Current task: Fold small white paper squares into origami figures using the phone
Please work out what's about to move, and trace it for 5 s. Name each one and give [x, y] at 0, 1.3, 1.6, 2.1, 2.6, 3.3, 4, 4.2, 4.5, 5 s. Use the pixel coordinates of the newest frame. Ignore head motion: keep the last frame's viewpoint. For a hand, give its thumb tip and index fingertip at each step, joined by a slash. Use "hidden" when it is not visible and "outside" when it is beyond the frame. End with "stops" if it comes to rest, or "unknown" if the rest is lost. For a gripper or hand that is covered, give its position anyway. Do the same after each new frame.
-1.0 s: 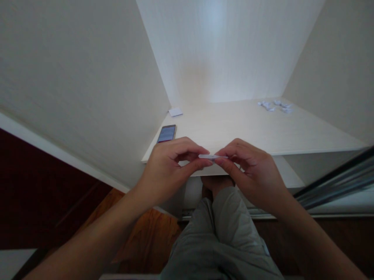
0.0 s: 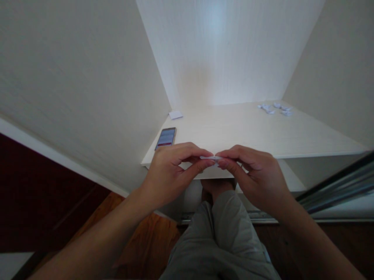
small folded white paper: [213, 158] [217, 159] [220, 159] [226, 156] [227, 155] [225, 157] [222, 157] [222, 158] [212, 162] [187, 167]
left hand: [213, 161]/[213, 160] [217, 162]/[220, 163] [217, 160]/[220, 164] [223, 157]/[224, 158] [224, 156]/[227, 158] [220, 156]/[221, 160] [223, 156]/[223, 161] [221, 158]/[220, 164] [213, 160]/[214, 166] [186, 166]/[190, 174]
right hand: [219, 162]/[213, 163] [222, 161]/[222, 163] [225, 161]/[223, 164] [236, 157]/[229, 161] [237, 156]/[230, 162] [238, 157]/[232, 161] [228, 153]/[226, 159] [227, 153]/[225, 158] [217, 157]/[216, 164] [192, 162]/[193, 170]

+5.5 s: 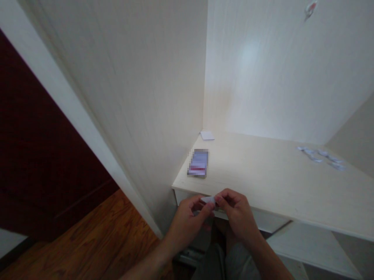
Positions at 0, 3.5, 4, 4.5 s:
small folded white paper: [209, 200] hidden hidden outside
right hand: [214, 197]/[215, 206] [219, 147]/[218, 149] [218, 169]/[220, 174] outside

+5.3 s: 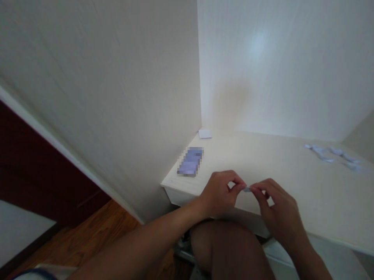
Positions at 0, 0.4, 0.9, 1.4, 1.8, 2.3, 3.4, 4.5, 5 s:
small folded white paper: [247, 189] [247, 180] stops
left hand: [245, 187]/[245, 190] [246, 176]/[244, 178] [242, 175]/[243, 180] [244, 176]/[243, 180] [244, 174]/[243, 179] [196, 183]/[199, 180] [183, 179]/[181, 169] [183, 179]/[183, 172] [193, 173]/[186, 163]
right hand: [253, 190]/[251, 194] [252, 180]/[249, 184] [251, 180]/[249, 185] stops

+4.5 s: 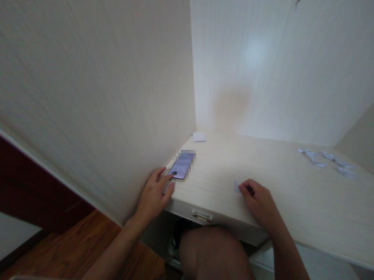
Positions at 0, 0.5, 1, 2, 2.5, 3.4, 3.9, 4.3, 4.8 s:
small folded white paper: [237, 187] [237, 186] [237, 187] [237, 187] [238, 186] [237, 186] [243, 192] [246, 222] [236, 232]
left hand: [173, 184]/[173, 177] [182, 178]/[177, 168] [183, 180]/[178, 166] [184, 185]/[172, 158] [184, 185]/[172, 156] [192, 180]/[185, 155] [224, 186]/[225, 185] [244, 227]/[249, 216] [231, 231]/[239, 216]
right hand: [241, 186]/[242, 193] [241, 187]/[242, 193] [242, 186]/[242, 193] [242, 186]/[242, 193] [242, 186]/[242, 193] [242, 186]/[242, 193] [246, 190]/[244, 194] [253, 223]/[249, 223] [243, 239]/[245, 241]

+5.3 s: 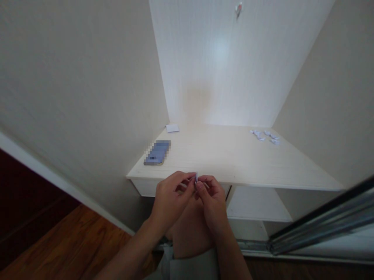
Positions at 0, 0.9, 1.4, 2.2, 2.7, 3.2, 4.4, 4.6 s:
small folded white paper: [196, 180] [200, 178] [200, 180] [201, 184] [199, 187] [197, 191] [191, 200] [192, 196]
left hand: [195, 182]/[197, 177] [200, 179]/[199, 176] [200, 179]/[199, 179] [202, 180]/[201, 181] [199, 182]/[198, 185] [200, 186]/[198, 189] [192, 191]/[190, 197] [191, 188]/[190, 192]
right hand: [197, 183]/[198, 183] [204, 179]/[201, 178] [203, 180]/[201, 181] [203, 181]/[201, 182] [201, 182]/[200, 186] [199, 187]/[200, 192] [190, 195]/[191, 200] [191, 191]/[193, 195]

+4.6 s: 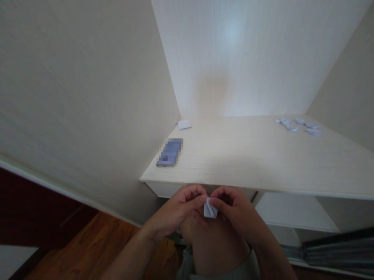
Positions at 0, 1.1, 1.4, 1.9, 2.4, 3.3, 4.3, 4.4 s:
small folded white paper: [210, 208] [211, 199] [209, 201] [210, 204] [212, 204] [214, 203] stops
left hand: [208, 198]/[207, 201] [206, 197]/[206, 204] [208, 206]/[209, 206] [208, 204]/[213, 206] [208, 206]/[213, 204] [213, 206]/[213, 204] [216, 206]/[214, 201] [217, 205]/[214, 202]
right hand: [209, 200]/[211, 204] [218, 203]/[216, 200] [216, 204]/[214, 202] [216, 203]/[213, 202] [213, 213]/[214, 199] [214, 214]/[215, 195] [214, 211]/[217, 189] [214, 210]/[217, 189]

